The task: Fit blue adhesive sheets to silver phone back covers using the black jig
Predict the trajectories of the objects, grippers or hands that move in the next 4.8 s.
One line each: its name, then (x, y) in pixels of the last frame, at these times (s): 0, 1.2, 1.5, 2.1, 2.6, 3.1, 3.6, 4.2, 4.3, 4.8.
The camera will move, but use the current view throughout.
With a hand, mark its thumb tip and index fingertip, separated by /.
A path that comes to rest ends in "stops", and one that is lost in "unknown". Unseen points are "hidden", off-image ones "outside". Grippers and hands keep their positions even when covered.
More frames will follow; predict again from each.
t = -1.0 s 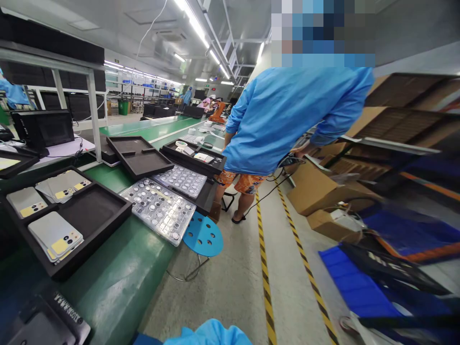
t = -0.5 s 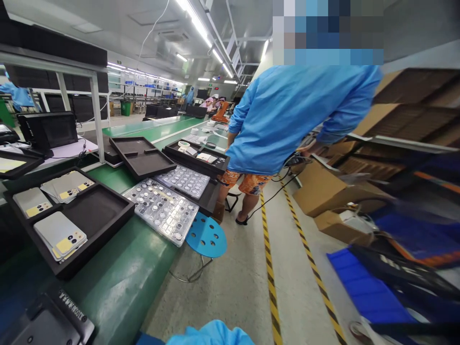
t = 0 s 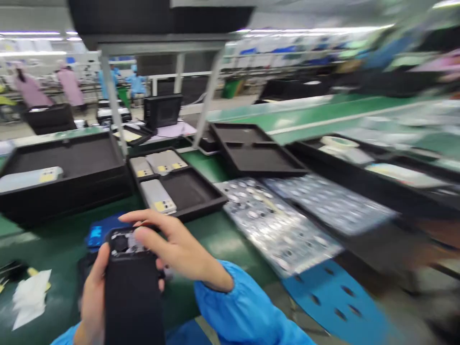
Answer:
stack of phone back covers with black inner sides: (132, 292) outside outside outside outside outside outside outside stops
left hand: (112, 247)/(148, 257) (113, 313)/(150, 305) (118, 324)/(152, 334) (123, 325)/outside (124, 326)/outside (123, 333)/(159, 344) (123, 336)/(163, 344) (125, 329)/outside (125, 329)/outside (127, 325)/outside
right hand: (130, 233)/(118, 226) (144, 296)/(132, 299) (146, 311)/(136, 311) (150, 316)/(140, 321) (152, 318)/(145, 318) (153, 315)/(146, 317) (155, 312)/(149, 315) (154, 318)/(149, 320) (155, 320)/(150, 321) (154, 323)/(150, 326)

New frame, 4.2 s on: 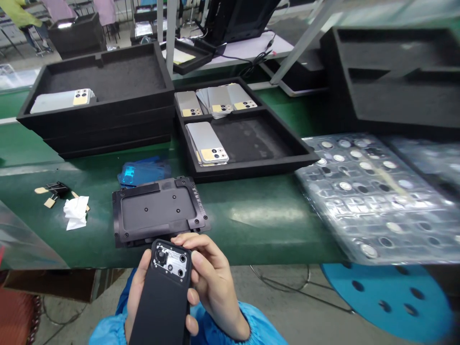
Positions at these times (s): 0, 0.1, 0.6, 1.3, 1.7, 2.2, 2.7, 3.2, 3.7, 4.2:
stack of phone back covers with black inner sides: (163, 296) (162, 296) (161, 294) (177, 296) (178, 297) (172, 297) (171, 297) (171, 296) (157, 294) (156, 297)
bunch of silver phone back covers with yellow film: hidden hidden hidden hidden hidden hidden hidden hidden (182, 289) (230, 283)
left hand: (154, 249)/(189, 278) (154, 249)/(188, 279) (156, 246)/(185, 282) (153, 268)/(157, 238) (152, 279)/(165, 265) (152, 257)/(191, 269) (150, 257)/(192, 272) (152, 261)/(179, 262) (126, 273)/(134, 238) (136, 247)/(161, 231)
right hand: (192, 251)/(185, 250) (193, 252)/(186, 252) (192, 255)/(186, 256) (192, 244)/(187, 247) (189, 244)/(185, 247) (193, 248)/(187, 248) (193, 249)/(188, 248) (190, 246)/(186, 246) (165, 341)/(179, 239) (260, 301)/(206, 235)

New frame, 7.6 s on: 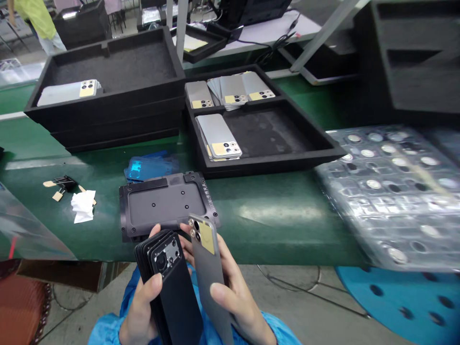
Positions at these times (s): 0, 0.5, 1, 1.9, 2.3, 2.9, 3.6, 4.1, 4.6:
stack of phone back covers with black inner sides: (173, 291) (161, 279) (162, 288) (157, 294) (157, 294) (160, 295) (173, 293) (171, 294) hidden
bunch of silver phone back covers with yellow film: (211, 278) (187, 284) (234, 286) (241, 284) (239, 283) (235, 282) (230, 283) (233, 283) (234, 283)
left hand: (149, 269)/(164, 247) (167, 276)/(142, 232) (124, 247)/(141, 220) (138, 243)/(170, 231) (141, 242)/(173, 233) (144, 246)/(171, 232) (147, 262)/(161, 224) (144, 256)/(163, 224) unknown
right hand: (209, 286)/(197, 226) (168, 317)/(177, 238) (264, 294)/(215, 239) (283, 289)/(194, 234) (279, 285)/(199, 232) (273, 286)/(197, 241) (264, 281)/(196, 244) (266, 286)/(194, 246) (244, 306)/(206, 242)

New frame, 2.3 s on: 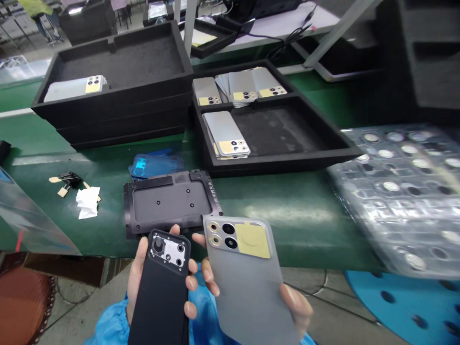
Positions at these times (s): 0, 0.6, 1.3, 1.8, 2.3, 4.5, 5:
stack of phone back covers with black inner sides: (161, 290) (164, 291) (177, 291) (175, 291) hidden (156, 289) (157, 290)
bunch of silver phone back covers with yellow film: (246, 283) (242, 282) (236, 282) (240, 283) (241, 283) (314, 241) (323, 241)
left hand: (145, 238)/(177, 231) (148, 242)/(176, 230) (152, 259)/(166, 221) (148, 252)/(167, 222) unknown
right hand: (288, 286)/(204, 230) (283, 287)/(203, 239) (273, 282)/(201, 243) (275, 287)/(199, 245) (252, 306)/(212, 240) (248, 232)/(365, 239) (271, 236)/(333, 229)

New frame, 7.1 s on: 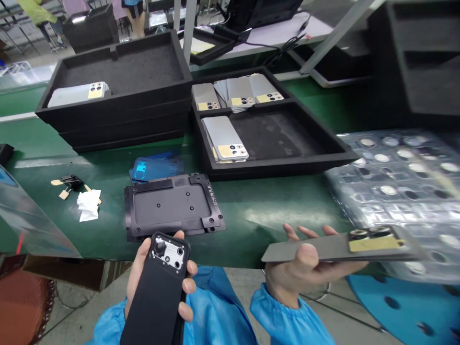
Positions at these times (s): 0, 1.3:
stack of phone back covers with black inner sides: (157, 291) (168, 279)
bunch of silver phone back covers with yellow film: (336, 248) (190, 286)
left hand: (155, 240)/(181, 234) (173, 285)/(151, 235)
right hand: (296, 240)/(352, 239) (174, 320)/(182, 254)

